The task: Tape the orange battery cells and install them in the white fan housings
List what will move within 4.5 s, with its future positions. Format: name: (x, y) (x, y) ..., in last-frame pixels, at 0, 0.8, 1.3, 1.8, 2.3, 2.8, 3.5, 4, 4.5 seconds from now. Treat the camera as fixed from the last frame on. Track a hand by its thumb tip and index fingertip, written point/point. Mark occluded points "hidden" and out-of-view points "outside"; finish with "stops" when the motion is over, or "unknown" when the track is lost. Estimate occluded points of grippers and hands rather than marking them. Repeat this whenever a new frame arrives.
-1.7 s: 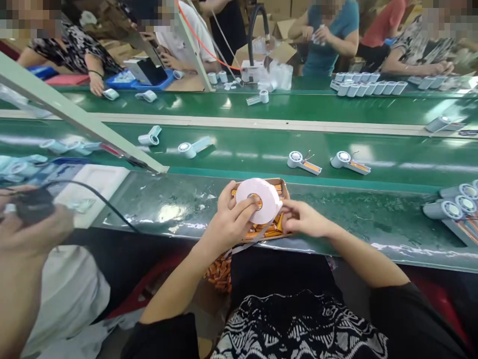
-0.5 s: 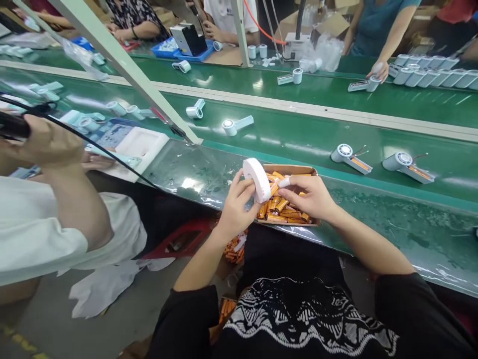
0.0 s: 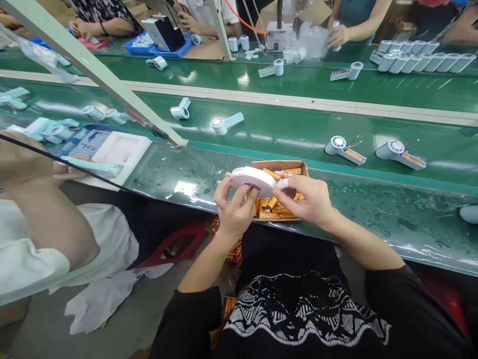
white foam tape roll: (252, 182) (292, 231) (308, 233) (301, 230) (305, 230) (309, 232) (311, 234) (304, 247) (284, 253)
left hand: (253, 194)/(260, 189) (287, 238)/(276, 203) (302, 235)/(298, 226) (297, 236)/(296, 231) (300, 236)/(300, 232) (303, 238)/(304, 234) (305, 238)/(305, 236) (294, 244)/(295, 243) (277, 242)/(276, 241)
right hand: (275, 192)/(279, 193) (305, 243)/(316, 228) (307, 249)/(306, 239) (324, 227)/(322, 229) (322, 232)/(325, 238) (326, 233)/(329, 237) (331, 235)/(333, 239) (347, 217)/(346, 224) (329, 258)/(329, 235)

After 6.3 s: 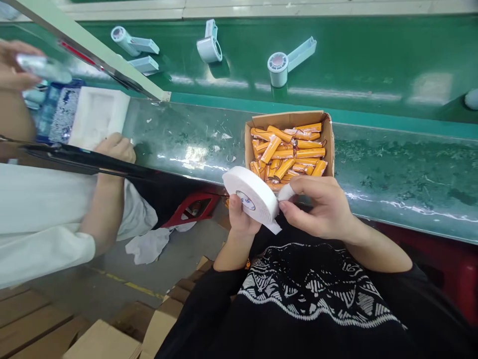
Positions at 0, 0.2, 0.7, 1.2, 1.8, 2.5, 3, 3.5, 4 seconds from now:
white foam tape roll: (250, 195) (253, 196) (254, 195) (257, 194) (259, 196) (246, 188) (237, 183) (245, 194) (230, 184)
right hand: (279, 203)/(282, 209) (284, 201)/(289, 210) (283, 199)/(286, 204) (289, 200)/(295, 213) (287, 201)/(291, 205) (286, 217)/(294, 227) (277, 242)/(288, 251) (275, 238)/(284, 244) (268, 240)/(276, 237)

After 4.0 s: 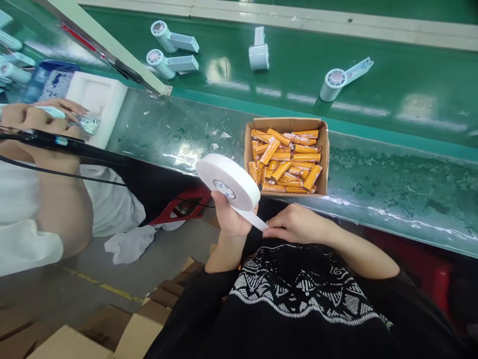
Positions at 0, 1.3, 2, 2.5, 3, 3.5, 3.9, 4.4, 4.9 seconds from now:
white foam tape roll: (228, 182) (276, 199) (284, 202) (303, 193) (311, 189) (317, 137) stops
orange battery cell: hidden (333, 164) (335, 200) (409, 177) (467, 179) outside outside (436, 99) (418, 111)
white fan housing: (344, 79) (344, 79) (344, 79) (344, 79) (344, 79) (432, 74) (404, 97) (408, 100) (406, 101)
left hand: (207, 191)/(226, 177) (278, 202)/(272, 198) (289, 204)/(283, 206) (307, 200)/(303, 182) (327, 186)/(324, 168) (393, 105)/(382, 97) (371, 110)/(370, 111) (392, 101)/(388, 105) (354, 100)/(359, 103)
right hand: (262, 239)/(269, 237) (314, 151)/(303, 137) (318, 196)/(314, 203) (355, 185)/(357, 154) unknown

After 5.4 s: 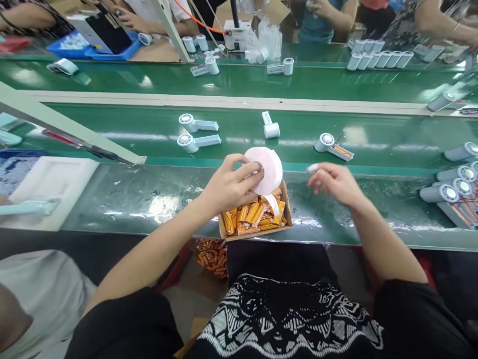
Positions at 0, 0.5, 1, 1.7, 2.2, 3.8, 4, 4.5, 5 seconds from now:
white foam tape roll: (262, 171) (217, 186) (237, 208) (265, 221) (280, 207) (259, 202) stops
orange battery cell: hidden hidden (261, 189) (277, 195) (297, 190) (361, 135) (340, 127) (326, 138) (332, 142)
white fan housing: (270, 126) (270, 126) (270, 126) (270, 126) (270, 126) (310, 136) (309, 138) (316, 139) (324, 139)
left hand: (256, 183)/(266, 177) (227, 201)/(235, 192) (232, 219)/(244, 219) (247, 226)/(261, 230) (266, 222)/(288, 219) (301, 138)/(304, 144) (299, 138)/(301, 145) unknown
right hand: (313, 169)/(307, 173) (260, 281)/(267, 279) (265, 193)/(263, 192) (280, 207)/(292, 205) (288, 206)/(288, 196) (336, 142)/(337, 127) (334, 135)/(337, 127) (319, 145)/(316, 143) (322, 149)/(321, 146)

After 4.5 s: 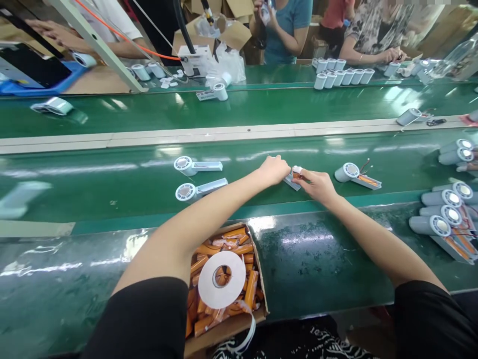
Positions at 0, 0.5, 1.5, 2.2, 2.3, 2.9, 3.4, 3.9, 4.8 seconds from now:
white foam tape roll: (222, 279) (222, 279) (220, 279) (172, 306) (167, 315) (190, 312) (219, 297) (239, 298) (240, 310)
orange battery cell: (298, 177) (305, 179) hidden (361, 201) stops
orange battery cell: hidden hidden hidden hidden hidden (208, 295) outside outside (396, 233)
white fan housing: (288, 175) (297, 175) hidden (348, 201) stops

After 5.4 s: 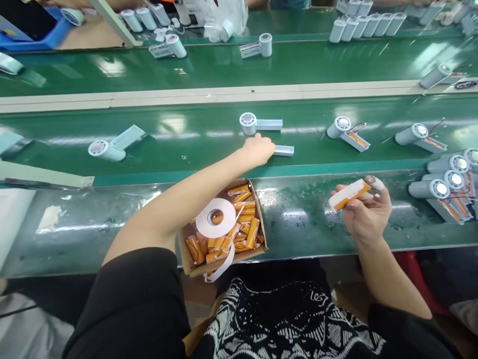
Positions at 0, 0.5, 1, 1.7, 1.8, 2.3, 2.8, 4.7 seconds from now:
white foam tape roll: (216, 217) (216, 217) (216, 217) (196, 243) (163, 241) (185, 248) (217, 241) (221, 228)
orange battery cell: (351, 194) (288, 150) (284, 156) (265, 227) (265, 227) (265, 227) (265, 227) hidden
orange battery cell: hidden hidden hidden hidden hidden (237, 198) (234, 219) (316, 156)
white fan housing: (273, 151) (275, 152) (277, 150) (249, 217) stops
white fan housing: (258, 124) (258, 124) (258, 124) (258, 124) (258, 124) (258, 124) (258, 124) (269, 147)
left hand: (264, 156)/(266, 154) (273, 147)/(275, 147) (272, 150)/(275, 143) (185, 258)/(193, 258) (170, 261)/(173, 259) (183, 265)/(192, 260) (204, 256)/(221, 247) (262, 150)/(265, 152)
right hand: (344, 198)/(360, 180) (290, 152)/(286, 148) (283, 161)/(278, 157) (201, 311)/(226, 300) (202, 334)/(233, 312) (231, 203)/(228, 193) (232, 231)/(223, 207) (313, 158)/(321, 145)

